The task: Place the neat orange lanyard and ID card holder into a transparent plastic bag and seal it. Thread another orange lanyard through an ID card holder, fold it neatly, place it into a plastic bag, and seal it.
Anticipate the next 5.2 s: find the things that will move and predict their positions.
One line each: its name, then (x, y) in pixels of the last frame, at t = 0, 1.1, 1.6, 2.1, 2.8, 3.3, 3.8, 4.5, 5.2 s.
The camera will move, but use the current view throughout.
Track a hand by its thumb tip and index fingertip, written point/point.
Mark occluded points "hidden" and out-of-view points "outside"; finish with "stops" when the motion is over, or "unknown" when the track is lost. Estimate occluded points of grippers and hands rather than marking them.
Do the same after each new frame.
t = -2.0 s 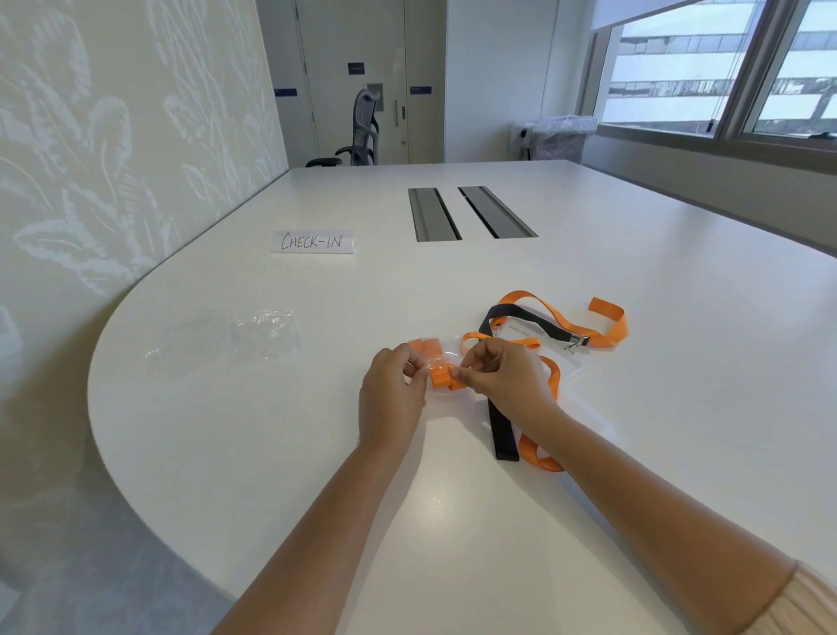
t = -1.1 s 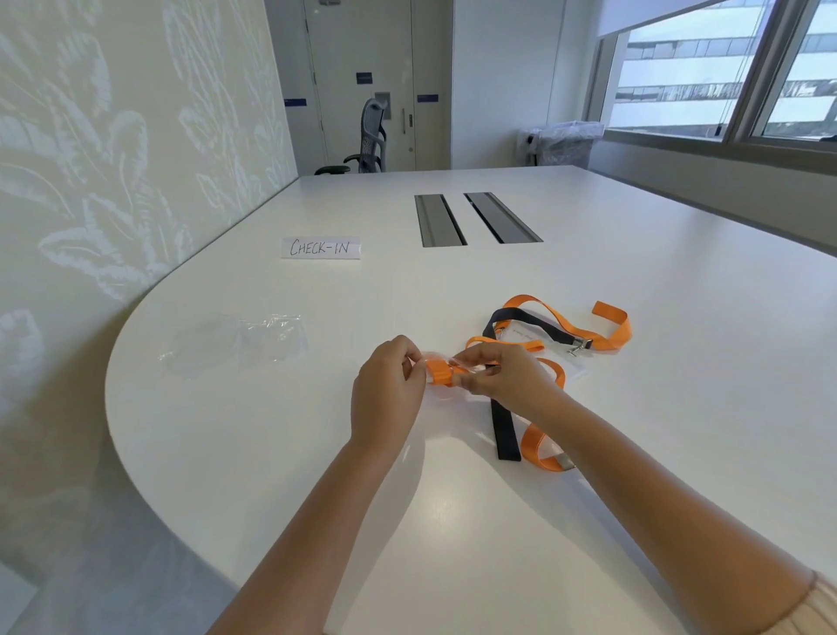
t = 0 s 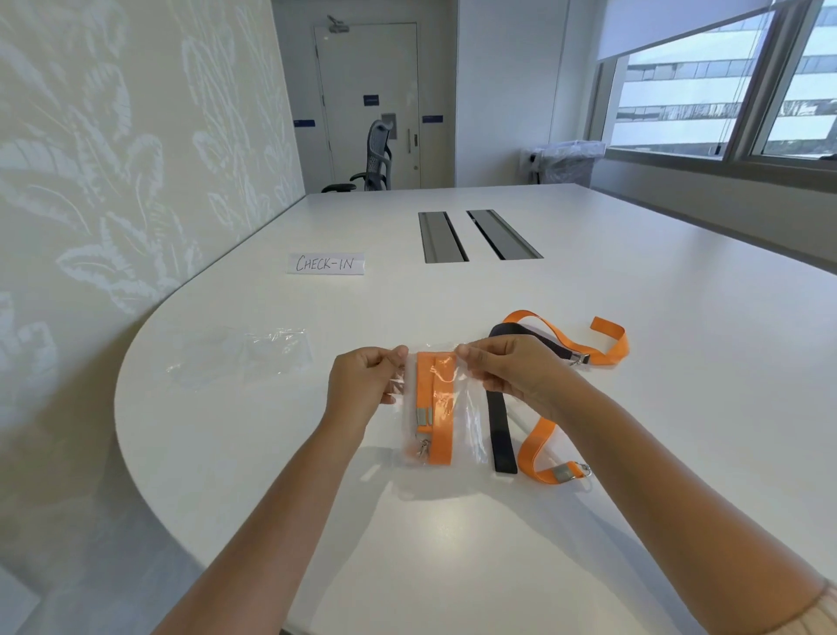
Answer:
plastic bag containing orange lanyard and card holder: (433, 406) (453, 431) (447, 439) (443, 437) (437, 427) (419, 416) (401, 393) (360, 382) (368, 404)
orange lanyard with ID card holder: (539, 436) (539, 436) (539, 436) (539, 436) (539, 436) (539, 436) (539, 436) (539, 436) (552, 404)
black lanyard with card holder: (498, 419) (498, 419) (498, 419) (498, 419) (498, 419) (498, 419) (498, 419) (498, 419) (504, 394)
left hand: (403, 345)/(408, 362) (426, 367)/(426, 392) (425, 362)/(424, 395) (427, 368)/(424, 400) (414, 361)/(407, 400) (393, 361)/(392, 395) (382, 369)/(380, 339) (411, 395)/(397, 369) (509, 392)/(498, 390)
right hand: (458, 344)/(457, 358) (455, 362)/(455, 375) (447, 371)/(449, 377) (454, 364)/(453, 357) (462, 366)/(471, 359) (439, 403)/(452, 368) (407, 393)/(423, 374) (528, 352)/(526, 348) (524, 429)/(550, 372)

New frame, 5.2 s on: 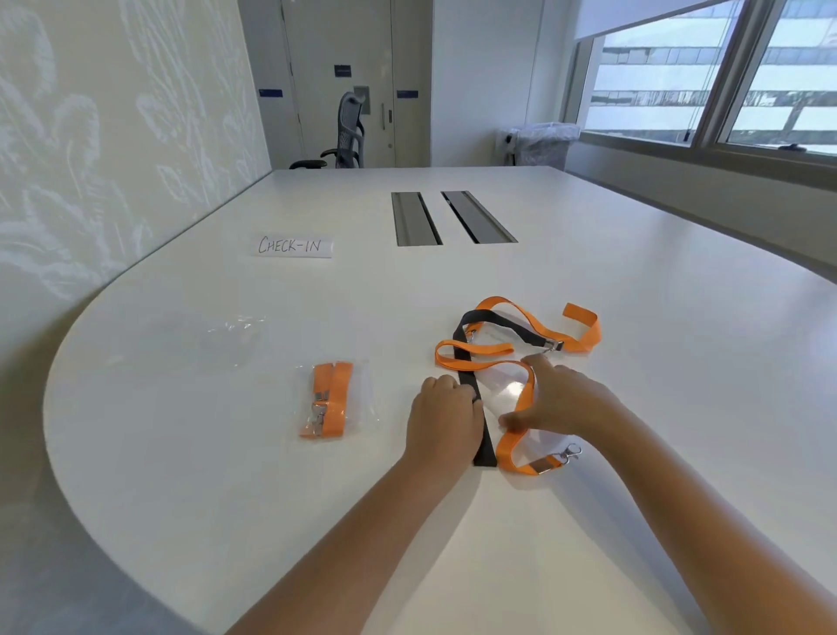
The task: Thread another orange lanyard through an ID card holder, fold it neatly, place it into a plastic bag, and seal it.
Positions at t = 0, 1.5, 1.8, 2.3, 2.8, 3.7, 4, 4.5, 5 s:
orange lanyard with ID card holder: (523, 408) (449, 350) (445, 339) (429, 329) (477, 348) (512, 361) (499, 353) (420, 314) (443, 317)
black lanyard with card holder: (472, 393) (439, 413) stops
left hand: (480, 383)/(469, 380) (424, 348)/(429, 352) (432, 353)/(436, 343) (414, 347)/(405, 331) (442, 358)/(441, 323) (479, 374)/(489, 358) (472, 367)/(476, 354) (410, 333)/(413, 325) (429, 334)/(418, 333)
right hand: (495, 420)/(522, 361) (571, 342)/(581, 304) (485, 377)/(482, 330) (478, 373)/(478, 363) (503, 339)/(508, 331) (507, 356)/(509, 313) (508, 354)/(496, 362) (462, 389)/(452, 403) (463, 386)/(453, 402)

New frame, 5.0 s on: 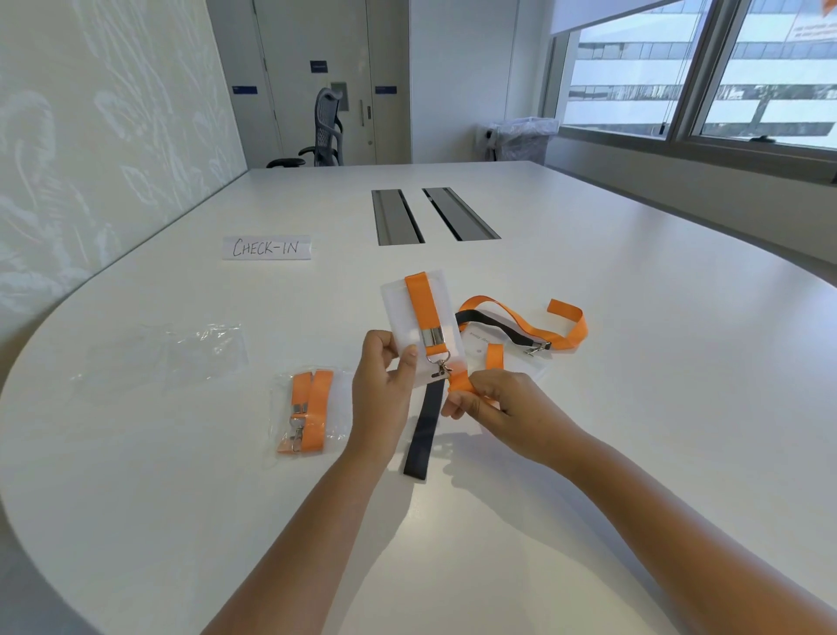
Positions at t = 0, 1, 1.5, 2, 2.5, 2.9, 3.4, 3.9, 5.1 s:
orange lanyard with ID card holder: (424, 325) (420, 338) (466, 354) (481, 382) (465, 389) (477, 401) (472, 420) (475, 401) (478, 420)
left hand: (411, 340)/(400, 338) (407, 342)/(399, 347) (436, 361)/(433, 348) (434, 378)/(449, 368) (434, 367)/(447, 381) (431, 363)/(450, 373) (466, 372)/(459, 370) (455, 366)/(447, 352) (466, 380)/(482, 376)
right hand: (448, 394)/(438, 409) (455, 382)/(435, 401) (531, 312)/(500, 307) (508, 336)/(488, 321) (490, 346)/(485, 314) (491, 348)/(496, 314) (472, 353)/(472, 353) (495, 337)/(494, 348) (478, 344)/(469, 357)

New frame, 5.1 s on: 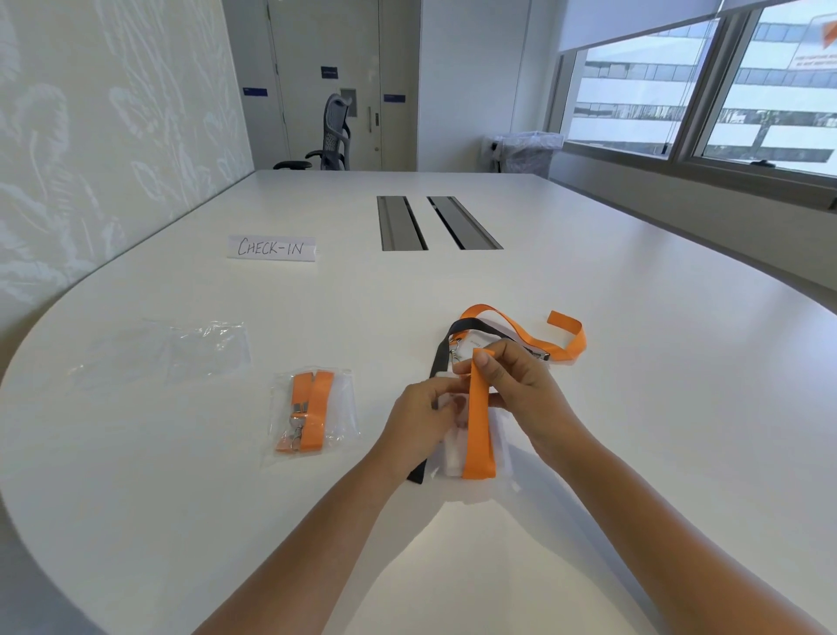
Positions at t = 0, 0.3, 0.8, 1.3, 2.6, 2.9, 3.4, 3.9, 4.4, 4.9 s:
orange lanyard with ID card holder: (476, 427) (476, 422) (476, 405) (467, 410) (467, 429) (470, 429) (466, 434) (459, 445) (457, 450) (463, 445)
left hand: (465, 387)/(481, 383) (458, 388)/(476, 383) (451, 381)/(472, 371) (447, 382)/(468, 373) (466, 383)/(464, 372) (479, 393)/(474, 370) (472, 382)/(467, 373) (462, 383)/(460, 388) (462, 396)/(460, 392) (471, 393)/(462, 386)
right hand: (479, 351)/(469, 363) (502, 337)/(499, 354) (498, 344)/(503, 355) (487, 361)/(488, 364) (469, 379)/(473, 383) (473, 378)/(483, 383) (465, 386)/(472, 386) (449, 399)/(464, 370) (446, 401)/(464, 379) (457, 385)/(465, 376)

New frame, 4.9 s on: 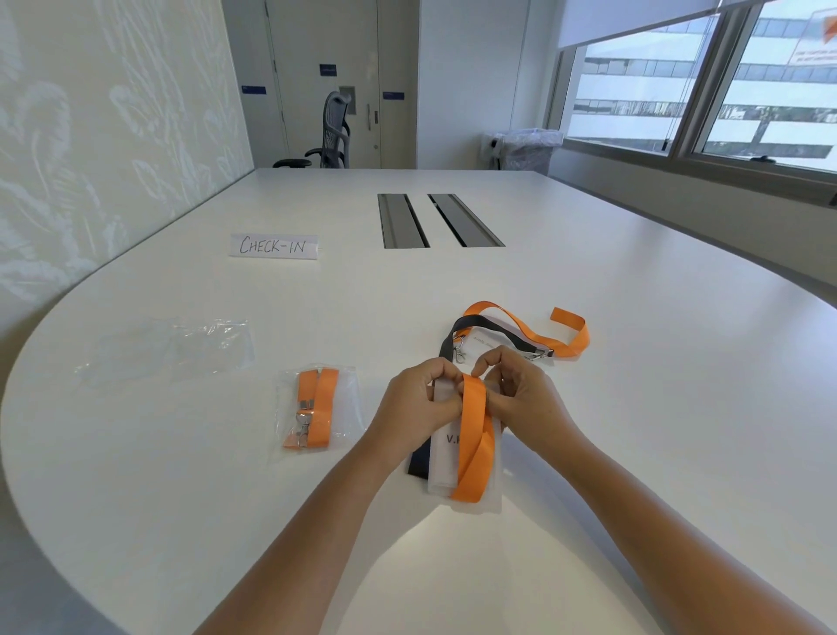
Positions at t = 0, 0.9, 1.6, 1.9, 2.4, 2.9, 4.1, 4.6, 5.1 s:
orange lanyard with ID card holder: (469, 440) (457, 423) (418, 409) (426, 430) (430, 439) stops
transparent plastic bag: (214, 347) (214, 347) (214, 347) (214, 347) (214, 347) (212, 343) (456, 370) (474, 367) (431, 434)
black lanyard with card holder: (420, 458) (420, 458) (459, 405) (466, 401) (463, 346) stops
left hand: (476, 388)/(468, 381) (433, 360)/(428, 358) (391, 356)/(392, 355) (407, 378)/(407, 379) (387, 349)/(387, 344) (246, 368)/(233, 350) (412, 381)/(418, 383) (449, 399)/(441, 375) (460, 417)/(394, 323)
right hand: (463, 380)/(470, 372) (460, 377)/(457, 354) (458, 405)/(447, 400) (466, 390)/(453, 387) (462, 385)/(448, 378) (455, 385)/(443, 377) (492, 339)/(496, 329) (486, 354)/(506, 323) (432, 409)/(432, 355)

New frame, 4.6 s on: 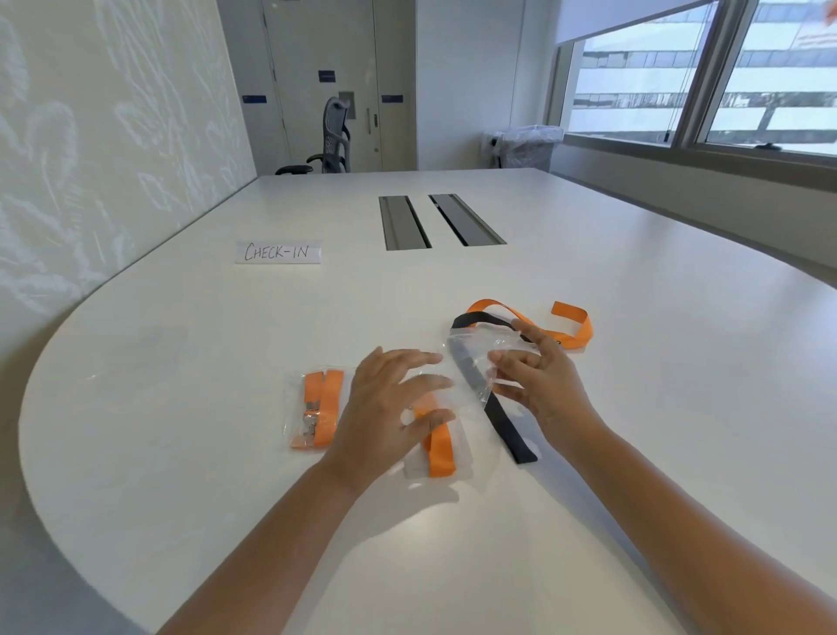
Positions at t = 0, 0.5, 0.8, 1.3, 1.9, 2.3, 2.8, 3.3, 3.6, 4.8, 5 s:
orange lanyard with ID card holder: (437, 440) (437, 440) (437, 440) (437, 440) (437, 440) (437, 440) (437, 440) (441, 417) stops
transparent plastic bag: (476, 364) (434, 431) (430, 425) (424, 408) (430, 407) (436, 387) (368, 358) (332, 339) (363, 338) (395, 385) (396, 385)
left hand: (451, 397)/(443, 373) (463, 413)/(396, 323) (451, 413)/(409, 329) (460, 416)/(421, 322) (458, 424)/(444, 346) (457, 412)/(440, 323) (391, 348)/(362, 301) (356, 334)/(285, 270) (381, 352)/(320, 271) (402, 386)/(384, 305) (401, 387)/(386, 308)
right hand: (488, 352)/(507, 320) (436, 407)/(434, 353) (432, 418)/(428, 369) (437, 397)/(426, 370) (436, 416)/(435, 404) (446, 417)/(449, 411) (446, 393)/(443, 361) (430, 460)/(422, 396) (440, 450)/(450, 367) (446, 451)/(456, 364) (450, 450)/(456, 362)

